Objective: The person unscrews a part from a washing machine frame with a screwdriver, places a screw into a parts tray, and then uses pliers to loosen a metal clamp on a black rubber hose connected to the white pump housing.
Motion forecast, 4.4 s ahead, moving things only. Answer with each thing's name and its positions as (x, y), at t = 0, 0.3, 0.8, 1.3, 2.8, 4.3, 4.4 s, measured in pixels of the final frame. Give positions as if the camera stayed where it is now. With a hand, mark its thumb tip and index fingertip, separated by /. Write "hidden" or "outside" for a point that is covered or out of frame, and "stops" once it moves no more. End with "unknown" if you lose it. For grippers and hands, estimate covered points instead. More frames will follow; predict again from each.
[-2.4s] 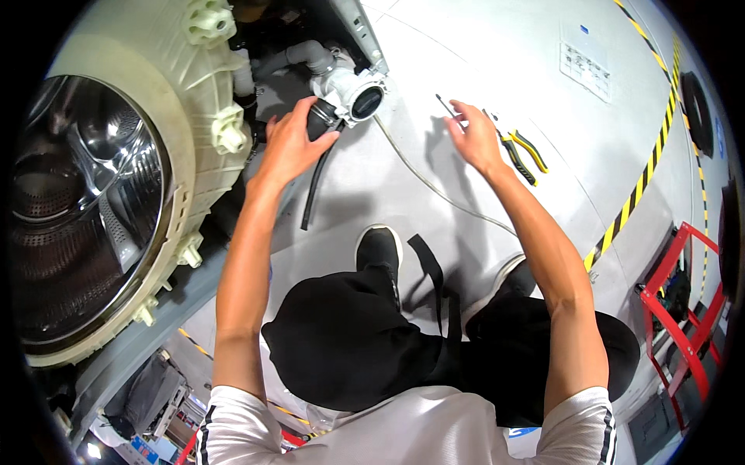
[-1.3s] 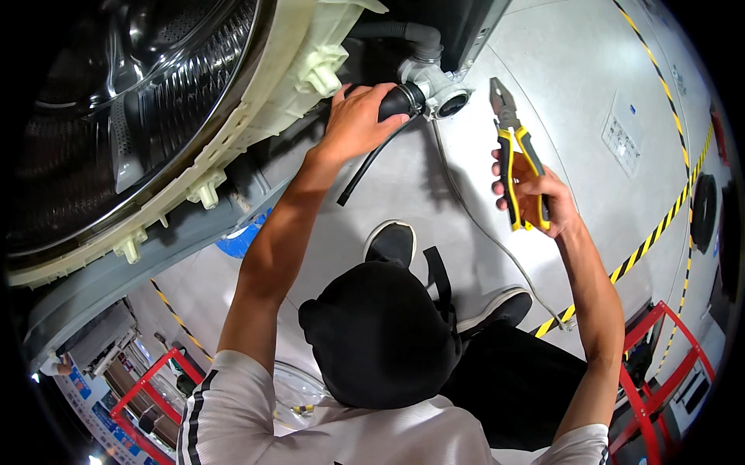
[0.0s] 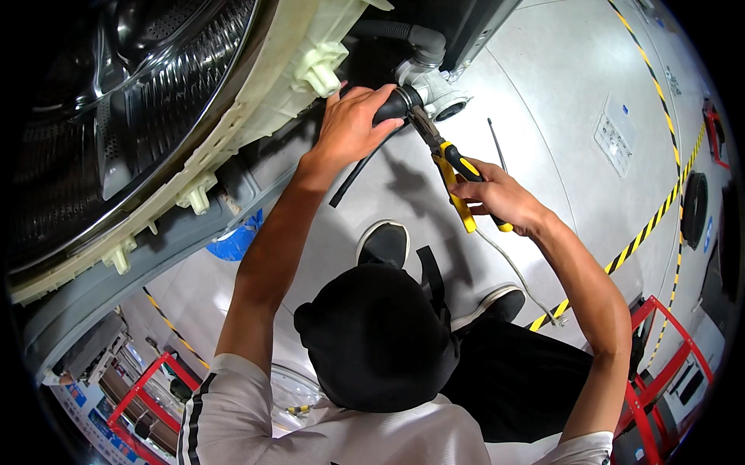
yellow and black pliers: (451, 163) (451, 166) (448, 167) (440, 166) (381, 171) (353, 190) (352, 187)
black rubber elbow hose: (391, 106) (390, 105) (388, 107) (373, 104) (370, 104) (363, 108) (363, 106)
left hand: (398, 123)/(394, 88) (397, 123)/(395, 87) (400, 122)/(391, 84) (445, 162)/(452, 184) (383, 192)/(395, 184) (347, 242)/(358, 199) (347, 243)/(358, 197)
right hand: (453, 189)/(451, 170) (451, 186)/(449, 185) (451, 193)/(450, 189) (434, 186)/(429, 181) (436, 69)/(422, 89) (436, 89)/(417, 103) (436, 89)/(417, 102)

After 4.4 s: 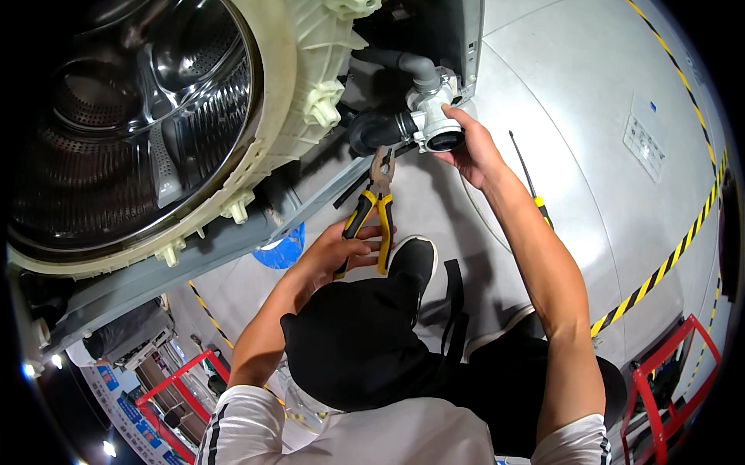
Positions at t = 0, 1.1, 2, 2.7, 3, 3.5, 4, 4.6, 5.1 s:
yellow and black pliers: (374, 203) (387, 204) (384, 194) (388, 196) (388, 196) (386, 198) (380, 204) (379, 204) (385, 201)
left hand: (367, 253)/(382, 213) (380, 256)/(396, 210) (382, 219)/(394, 200) (399, 211)/(403, 217) (394, 215)/(408, 214) (391, 226)/(404, 216) (382, 233)/(392, 219) (384, 235)/(394, 219) (390, 234)/(402, 218)

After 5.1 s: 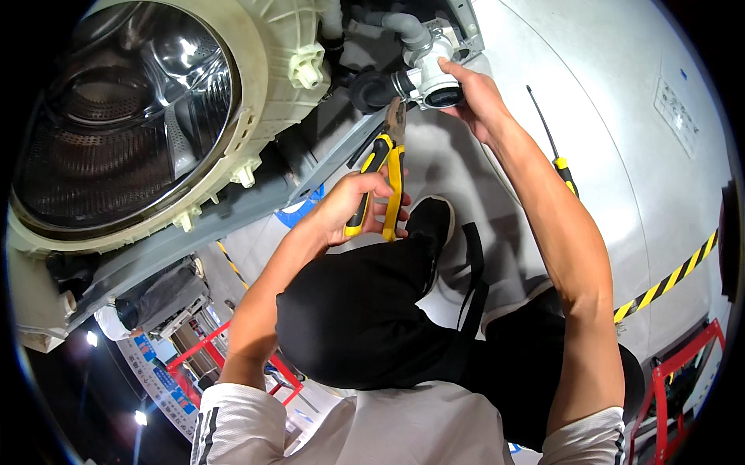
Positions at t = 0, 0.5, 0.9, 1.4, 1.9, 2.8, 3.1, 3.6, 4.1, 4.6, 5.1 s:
left hand: (388, 190)/(407, 175) (396, 194)/(408, 181) (394, 189)/(408, 174) (389, 185)/(408, 180) (392, 186)/(411, 163) (390, 174)/(411, 165) (394, 166)/(408, 170) (391, 160)/(409, 173) (381, 171)/(404, 174) (389, 163)/(406, 168) (389, 159)/(405, 166)

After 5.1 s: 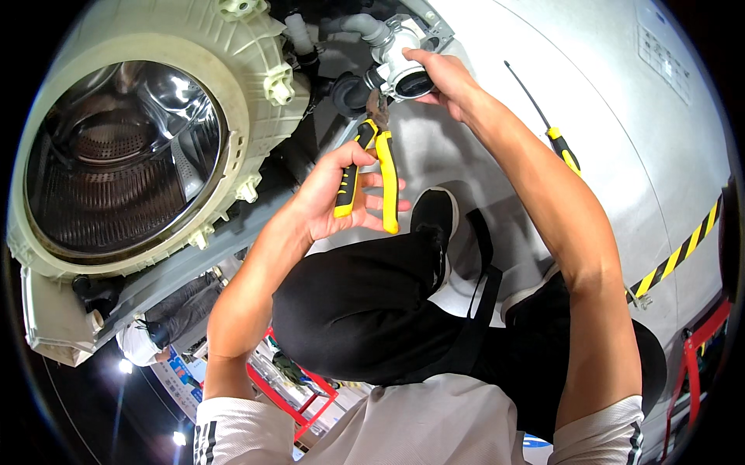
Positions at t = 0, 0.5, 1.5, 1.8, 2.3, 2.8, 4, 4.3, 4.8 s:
yellow and black pliers: (372, 150) (368, 151) (377, 150) (375, 151) (379, 158) (375, 158) (351, 213) (357, 188) (375, 175)
left hand: (369, 156)/(390, 160) (371, 156)/(393, 161) (385, 163)/(405, 166) (383, 168)/(402, 168) (387, 180)/(403, 171) (381, 186)/(397, 172) (355, 243)/(361, 220) (360, 224)/(377, 193) (375, 214)/(394, 181)
right hand: (404, 50)/(402, 67) (405, 52)/(402, 68) (409, 53)/(408, 67) (408, 53)/(408, 68) (408, 55)/(410, 68) (412, 55)/(412, 71) (422, 49)/(418, 64) (422, 43)/(418, 60) (423, 33)/(420, 58)

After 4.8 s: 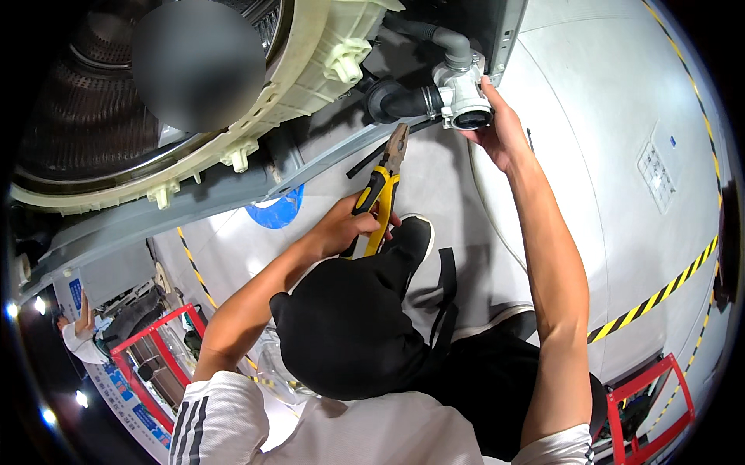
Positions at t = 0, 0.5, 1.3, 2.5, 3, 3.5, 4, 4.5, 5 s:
yellow and black pliers: (382, 188) (401, 184) (434, 197) (427, 195) (393, 172) (380, 155) (383, 141) stops
left hand: (374, 228)/(395, 199) (395, 221)/(409, 196) (434, 218)/(439, 203) (414, 239)/(420, 221) (350, 227)/(365, 223) (321, 200)/(332, 205) (332, 179)/(341, 184) (343, 174)/(353, 174) (365, 154)/(376, 168)
right hand: (485, 78)/(463, 94) (498, 83)/(473, 97) (461, 165)/(462, 175) (409, 206)/(426, 176) (372, 168)/(384, 171) (362, 145)/(381, 160) (364, 127)/(391, 149) stops

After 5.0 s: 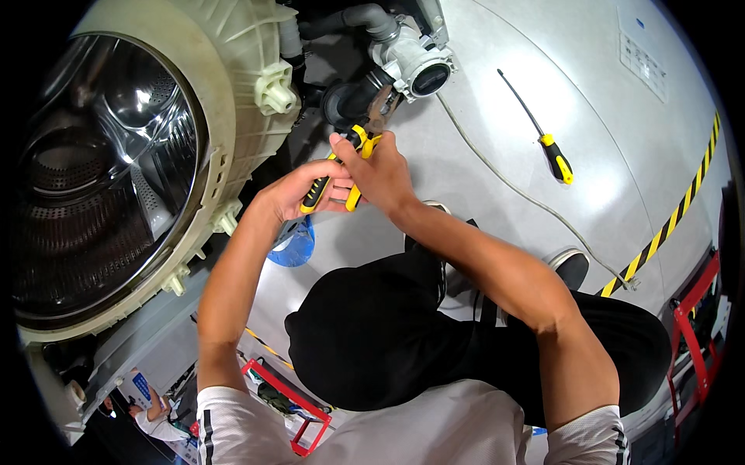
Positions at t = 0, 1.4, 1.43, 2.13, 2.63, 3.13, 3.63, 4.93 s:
yellow and black pliers: (353, 146) (369, 146) (369, 146) (376, 156) (367, 156) (365, 157) (378, 164) (362, 171)
white pump housing: (417, 64) (410, 59) (411, 58) (410, 59) (413, 63) (416, 64) (417, 64) (420, 96)
left hand: (343, 168)/(363, 175) (367, 180)/(384, 173) (367, 179)/(383, 173) (376, 191)/(394, 182) (357, 195)/(381, 184) (352, 196)/(374, 187) (372, 202)/(393, 190) (344, 206)/(365, 202)
right hand: (334, 141)/(368, 152) (401, 47)/(412, 68) (399, 47)/(406, 68) (402, 65)/(418, 71) (408, 70)/(413, 75) (405, 73)/(415, 83) (404, 75)/(414, 76) (410, 82)/(426, 98)

